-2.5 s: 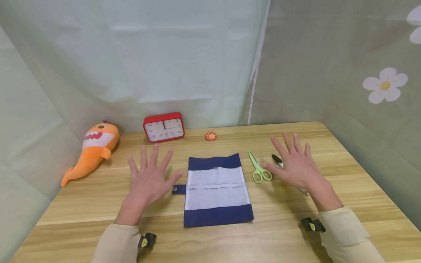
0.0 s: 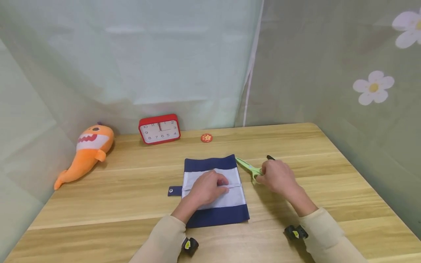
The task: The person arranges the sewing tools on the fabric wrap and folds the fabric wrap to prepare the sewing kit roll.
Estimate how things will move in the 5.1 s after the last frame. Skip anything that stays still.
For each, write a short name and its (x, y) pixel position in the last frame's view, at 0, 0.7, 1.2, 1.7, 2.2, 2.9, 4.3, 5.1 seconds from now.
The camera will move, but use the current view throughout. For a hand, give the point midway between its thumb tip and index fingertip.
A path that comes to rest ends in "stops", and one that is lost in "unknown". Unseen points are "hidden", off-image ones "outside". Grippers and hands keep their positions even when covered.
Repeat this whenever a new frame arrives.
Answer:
light green scissors: (251, 169) (255, 165) (259, 162) (263, 158) (258, 158) (248, 166) (238, 168) (233, 167)
right hand: (256, 178) (259, 165) (264, 153) (269, 150) (263, 148) (250, 154) (238, 157) (231, 153)

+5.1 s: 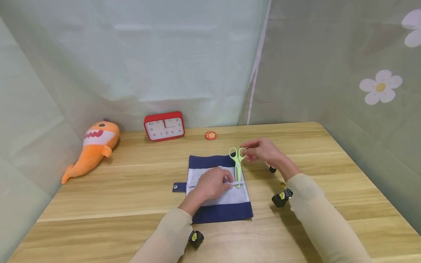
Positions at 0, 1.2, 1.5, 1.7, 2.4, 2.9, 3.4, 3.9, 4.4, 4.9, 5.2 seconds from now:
light green scissors: (237, 165) (236, 177) (236, 178) (236, 180) stops
left hand: (224, 186) (225, 186) (224, 185) (225, 185) (225, 185) (224, 186) (216, 186) stops
right hand: (235, 151) (233, 165) (233, 167) (233, 169) (234, 172) (234, 172) (234, 172) (241, 158) (270, 154) (270, 165) (269, 167)

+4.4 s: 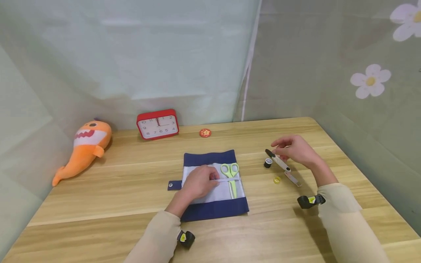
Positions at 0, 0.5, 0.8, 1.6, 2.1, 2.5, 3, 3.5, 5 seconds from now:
black thread spool: (268, 163) (268, 163) (268, 163) (265, 160) (253, 158) (241, 159) (230, 165) (226, 169) (222, 173)
right hand: (265, 150) (265, 161) (263, 163) (260, 161) (248, 158) (235, 158) (225, 163) (221, 167) (217, 172)

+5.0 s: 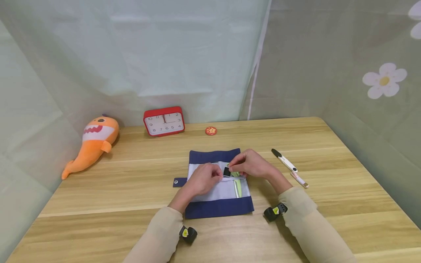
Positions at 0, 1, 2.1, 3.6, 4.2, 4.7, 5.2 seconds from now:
right hand: (222, 170) (221, 170) (219, 176) (220, 180) stops

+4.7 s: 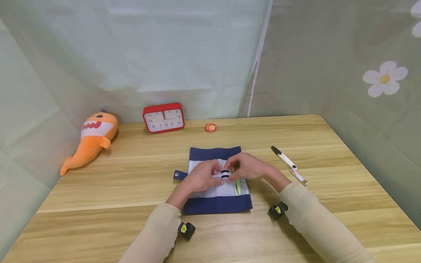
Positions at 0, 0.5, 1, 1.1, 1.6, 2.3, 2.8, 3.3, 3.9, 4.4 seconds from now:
white thread snips with black cap: (284, 157) (284, 157) (284, 157) (284, 157) (284, 157) (283, 157) (282, 155) (279, 152) (266, 149) (250, 149)
left hand: (215, 178) (211, 178) (208, 178) (207, 179) (206, 179) stops
right hand: (220, 178) (220, 177) (229, 165) (241, 155) (283, 160) (283, 166) (284, 159) (283, 150) (271, 147) (252, 144)

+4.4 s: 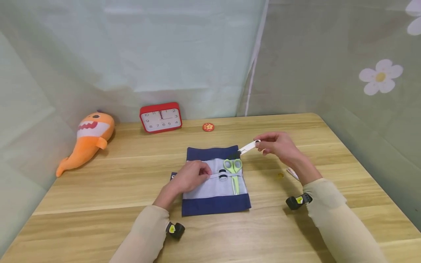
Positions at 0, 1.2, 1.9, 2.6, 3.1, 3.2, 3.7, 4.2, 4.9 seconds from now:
white thread snips with black cap: (247, 148) (223, 159) (219, 159) (215, 167) (214, 168) (214, 169) (213, 173) (213, 175) (214, 178)
right hand: (249, 143) (224, 147) (215, 147) (209, 153) (208, 155) (209, 156) (210, 159) (209, 161) (209, 163)

